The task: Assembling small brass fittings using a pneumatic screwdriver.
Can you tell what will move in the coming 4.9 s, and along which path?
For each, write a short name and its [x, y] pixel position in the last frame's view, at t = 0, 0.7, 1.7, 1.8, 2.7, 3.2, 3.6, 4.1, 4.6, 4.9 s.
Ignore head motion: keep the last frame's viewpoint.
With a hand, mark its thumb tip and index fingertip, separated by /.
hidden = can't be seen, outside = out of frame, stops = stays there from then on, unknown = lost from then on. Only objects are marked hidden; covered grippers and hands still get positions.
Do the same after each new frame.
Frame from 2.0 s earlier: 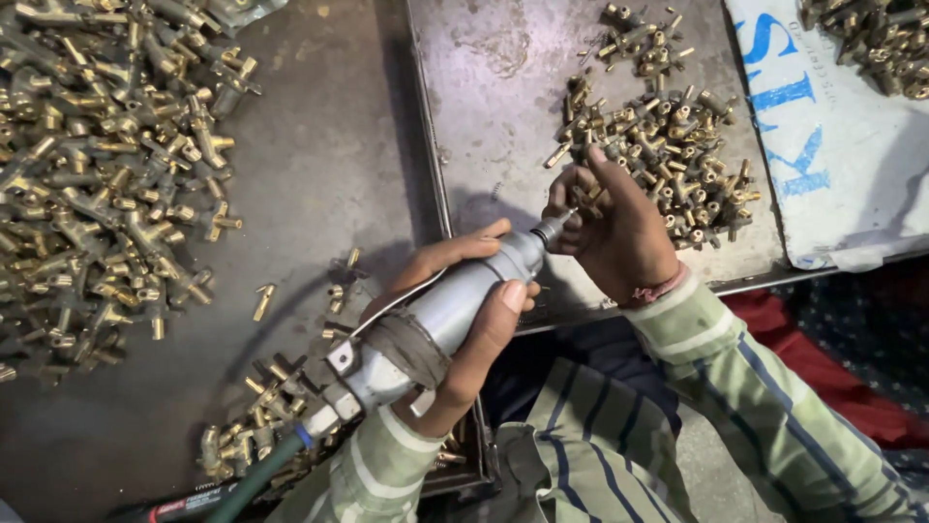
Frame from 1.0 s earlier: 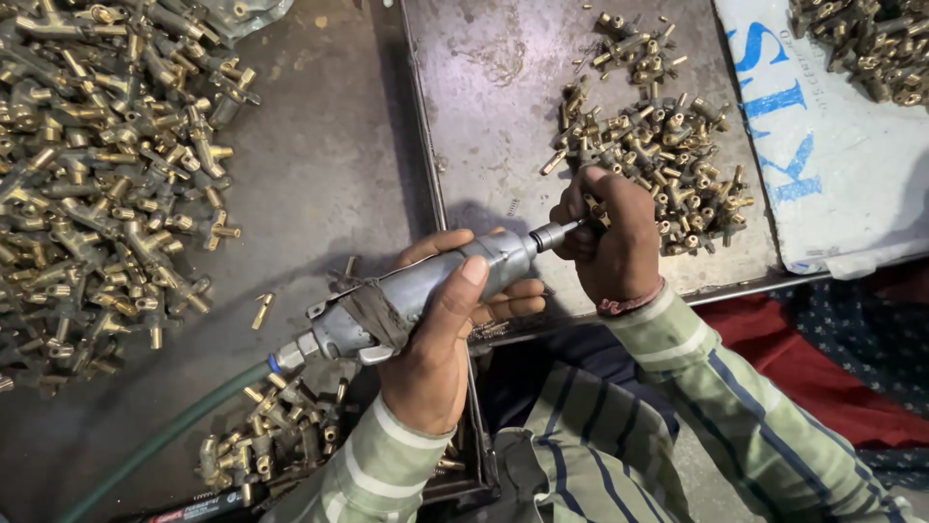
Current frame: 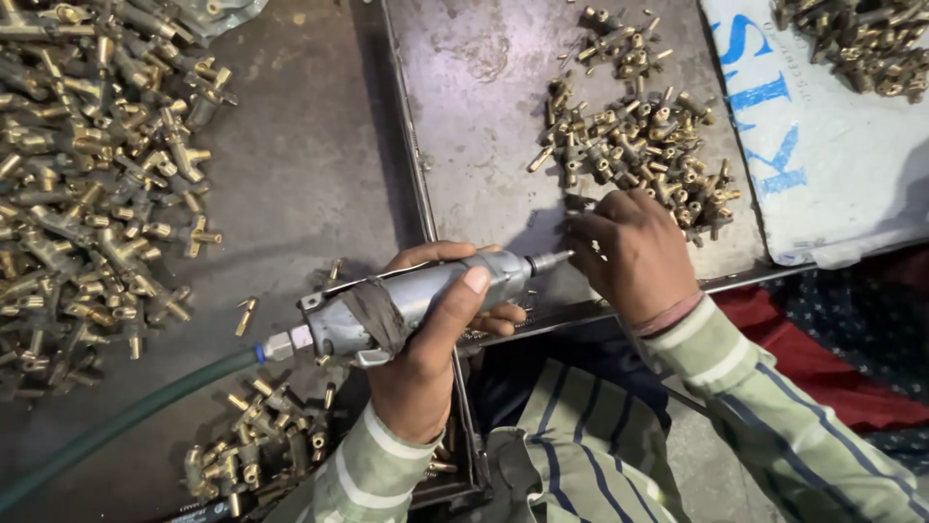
silver pneumatic screwdriver: [412, 302] [421, 325] [417, 310] [418, 310] [429, 315] [424, 330] [430, 319] [413, 301] [434, 310] [438, 308]
brass valve fitting: [581, 208] [584, 208] [593, 225] [592, 225] hidden hidden hidden hidden hidden hidden
brass valve fitting: hidden hidden hidden hidden [552, 199] [589, 216] [596, 222] [589, 228] hidden hidden
left hand: [472, 279]/[465, 249] [495, 297]/[476, 248] [480, 287]/[468, 241] [477, 284]/[468, 241] [492, 295]/[489, 263] [500, 300]/[482, 251] [498, 297]/[485, 249] [462, 272]/[462, 241] [490, 290]/[486, 254] [495, 288]/[493, 256]
right hand: [574, 247]/[576, 230] [597, 161]/[571, 193] [593, 185]/[583, 225] [591, 186]/[581, 226] [565, 232]/[549, 214] [597, 162]/[566, 209] [592, 171]/[579, 222] [588, 187]/[581, 228] [578, 201]/[547, 161] [606, 241]/[600, 216]

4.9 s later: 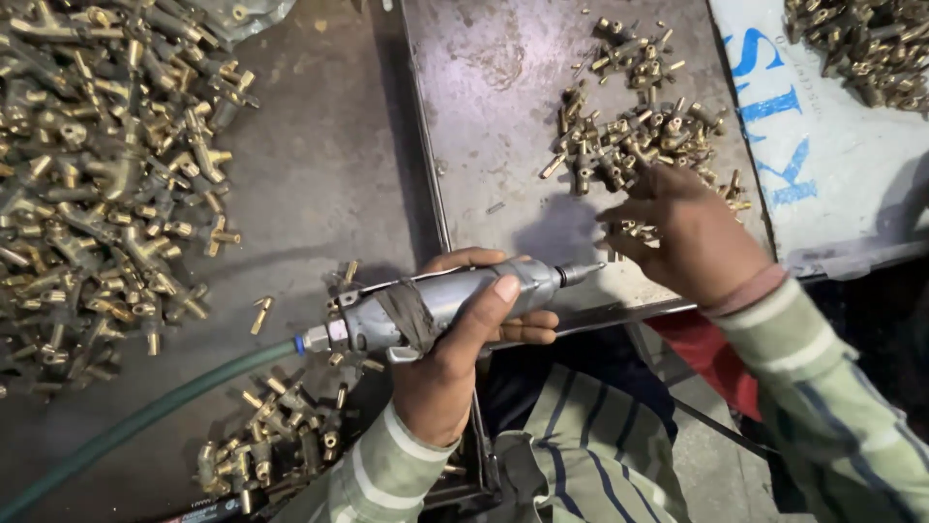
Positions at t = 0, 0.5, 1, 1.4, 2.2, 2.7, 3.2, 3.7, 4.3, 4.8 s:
silver pneumatic screwdriver: [443, 308] [435, 325] [440, 324] [460, 330] [449, 336] [451, 335] [444, 322] [450, 310] [444, 328] [442, 331]
brass valve fitting: [621, 235] [612, 217] [602, 222] [608, 222] [612, 207] [599, 222] [601, 222] [582, 228] [595, 215] [595, 213]
left hand: [500, 289]/[499, 256] [508, 300]/[496, 253] [517, 301]/[502, 249] [537, 320]/[526, 280] [529, 314]/[509, 268] [531, 310]/[507, 261] [517, 303]/[499, 253] [520, 299]/[507, 248] [522, 301]/[502, 255] [519, 306]/[495, 256]
right hand: [612, 242]/[607, 217] [626, 172]/[594, 208] [598, 178]/[590, 224] [595, 178]/[598, 224] [599, 166]/[598, 207] [586, 183]/[587, 229] [592, 184]/[588, 223] [570, 189]/[563, 230] [587, 176]/[581, 219] [585, 173]/[582, 219]

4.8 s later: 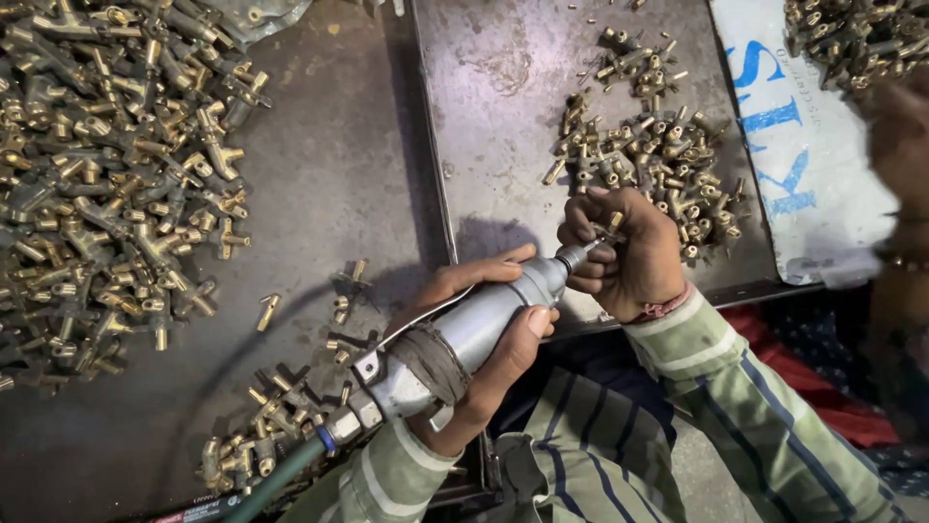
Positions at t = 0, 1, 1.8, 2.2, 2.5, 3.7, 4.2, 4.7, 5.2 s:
silver pneumatic screwdriver: [459, 343] [473, 359] [426, 395] [449, 417] [458, 428] [443, 406] [469, 416] [477, 412] [448, 425]
brass valve fitting: [610, 228] [598, 245] hidden hidden hidden hidden hidden hidden hidden
brass valve fitting: hidden hidden [584, 264] [605, 274] [604, 286] [581, 293] hidden hidden hidden
small heap of brass fittings: [653, 171] [653, 171] [653, 171] [653, 171] [653, 171] [653, 171] [659, 188] [575, 174] [492, 228]
left hand: [536, 321]/[514, 270] [543, 351]/[548, 304] [508, 365]/[500, 319] [535, 386]/[516, 333] [546, 398]/[525, 344] [521, 382]/[502, 329] [547, 410]/[540, 367] [550, 414]/[547, 366] [528, 415]/[512, 372]
right hand: [601, 188]/[596, 234] [582, 216]/[590, 253] [591, 258]/[577, 259] [614, 222]/[585, 272] [602, 241]/[590, 287] [574, 253]/[583, 298] [667, 308]/[733, 149] [591, 278]/[624, 143] [626, 92]/[615, 67]

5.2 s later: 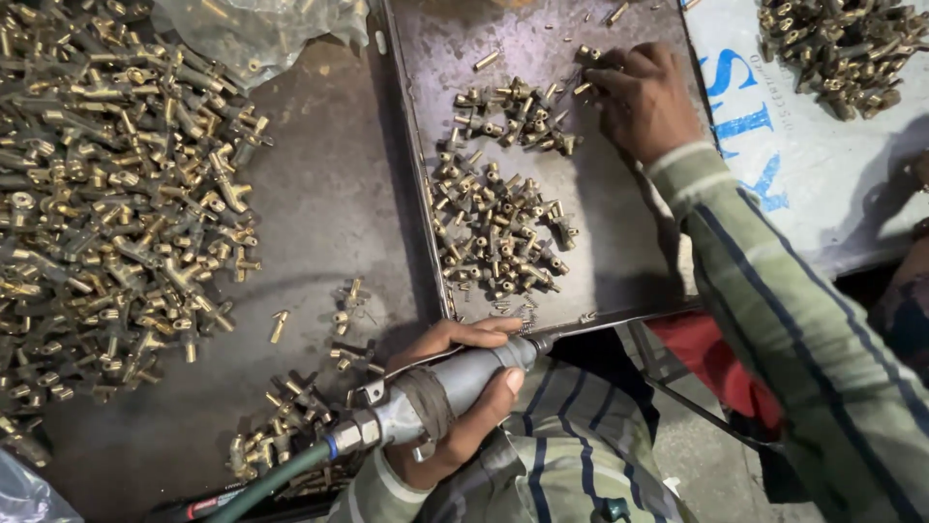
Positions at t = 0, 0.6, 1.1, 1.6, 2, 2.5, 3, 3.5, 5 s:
silver pneumatic screwdriver: [447, 388] [416, 371] [434, 395] [446, 400] [423, 396] [445, 409] [402, 408] [429, 393] [446, 430]
brass valve fitting: hidden [590, 237] [568, 269] [567, 267] [564, 269] [399, 169] hidden hidden hidden
brass valve fitting: hidden hidden hidden hidden hidden hidden [535, 238] [576, 258] [569, 270]
left hand: [514, 378]/[500, 343] [482, 344]/[472, 310] [507, 365]/[486, 325] [514, 388]/[485, 338] [492, 382]/[469, 325] [507, 399]/[493, 351] [468, 385]/[453, 344] [501, 365]/[480, 324] [511, 409]/[503, 376]
right hand: [606, 97]/[595, 75] [601, 195]/[573, 237] [558, 230]/[557, 274] [552, 225]/[562, 273] [547, 237]/[552, 275] [535, 186]/[518, 154] [537, 227]/[525, 229] [574, 220]/[562, 265] [552, 241]/[566, 283]

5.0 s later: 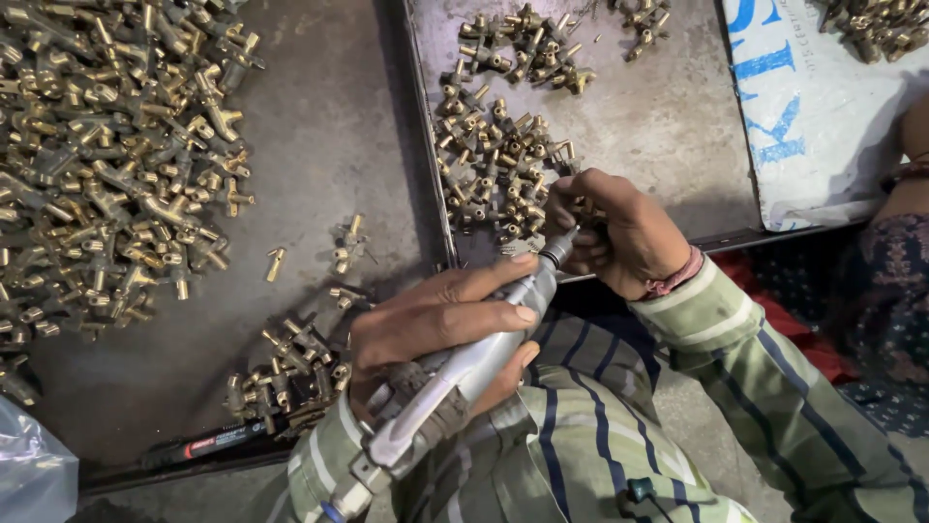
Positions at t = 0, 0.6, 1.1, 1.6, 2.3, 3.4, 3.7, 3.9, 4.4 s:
silver pneumatic screwdriver: [457, 370] [446, 366] [403, 337] [423, 325] [457, 341] [472, 352] [443, 352] [425, 331] [465, 331]
brass valve fitting: hidden hidden [575, 202] [607, 203] [604, 215] hidden hidden hidden hidden
brass valve fitting: hidden hidden hidden hidden hidden [558, 212] [571, 215] [592, 197] [614, 214]
left hand: [526, 352]/[523, 313] [524, 354]/[485, 304] [473, 317]/[457, 280] [502, 294]/[487, 254] [532, 313]/[519, 269] [540, 347]/[536, 306] [517, 331]/[511, 300] [494, 306]/[487, 266] [544, 305]/[529, 258]
right hand: [568, 180]/[581, 227] [654, 102]/[624, 37] [579, 220]/[586, 192] [630, 154]/[589, 198] [607, 167]/[593, 223] [557, 198]/[565, 172] [579, 229]/[582, 207] [606, 208]/[587, 184] [615, 177]/[600, 218]

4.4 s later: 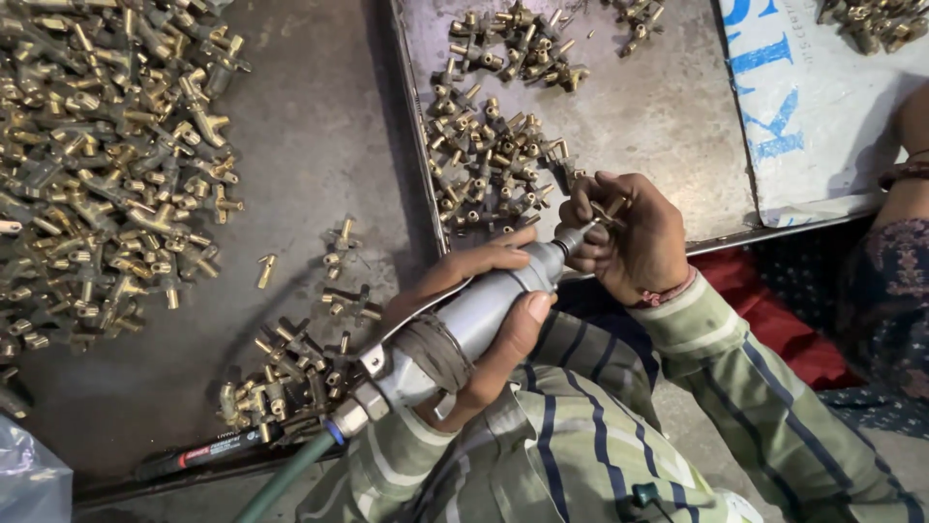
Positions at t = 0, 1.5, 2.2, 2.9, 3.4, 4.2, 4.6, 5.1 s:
silver pneumatic screwdriver: [459, 333] [459, 348] [434, 337] [468, 331] [466, 336] [498, 366] [468, 357] [448, 324]
brass valve fitting: hidden hidden [591, 184] [614, 212] [609, 208] [104, 37] hidden hidden
brass valve fitting: hidden hidden hidden hidden hidden hidden [538, 218] [613, 211]
left hand: [538, 305]/[522, 258] [531, 329]/[526, 296] [506, 316]/[495, 273] [544, 305]/[528, 260] [545, 322]/[524, 262] [559, 366]/[558, 321] [532, 356]/[524, 314] [528, 302]/[508, 264]
right hand: [609, 175]/[595, 216] [598, 129]/[553, 109] [591, 196]/[582, 181] [609, 173]/[597, 216] [604, 158]/[600, 214] [548, 205]/[553, 194] [559, 229]/[559, 212] [622, 164]/[590, 206]

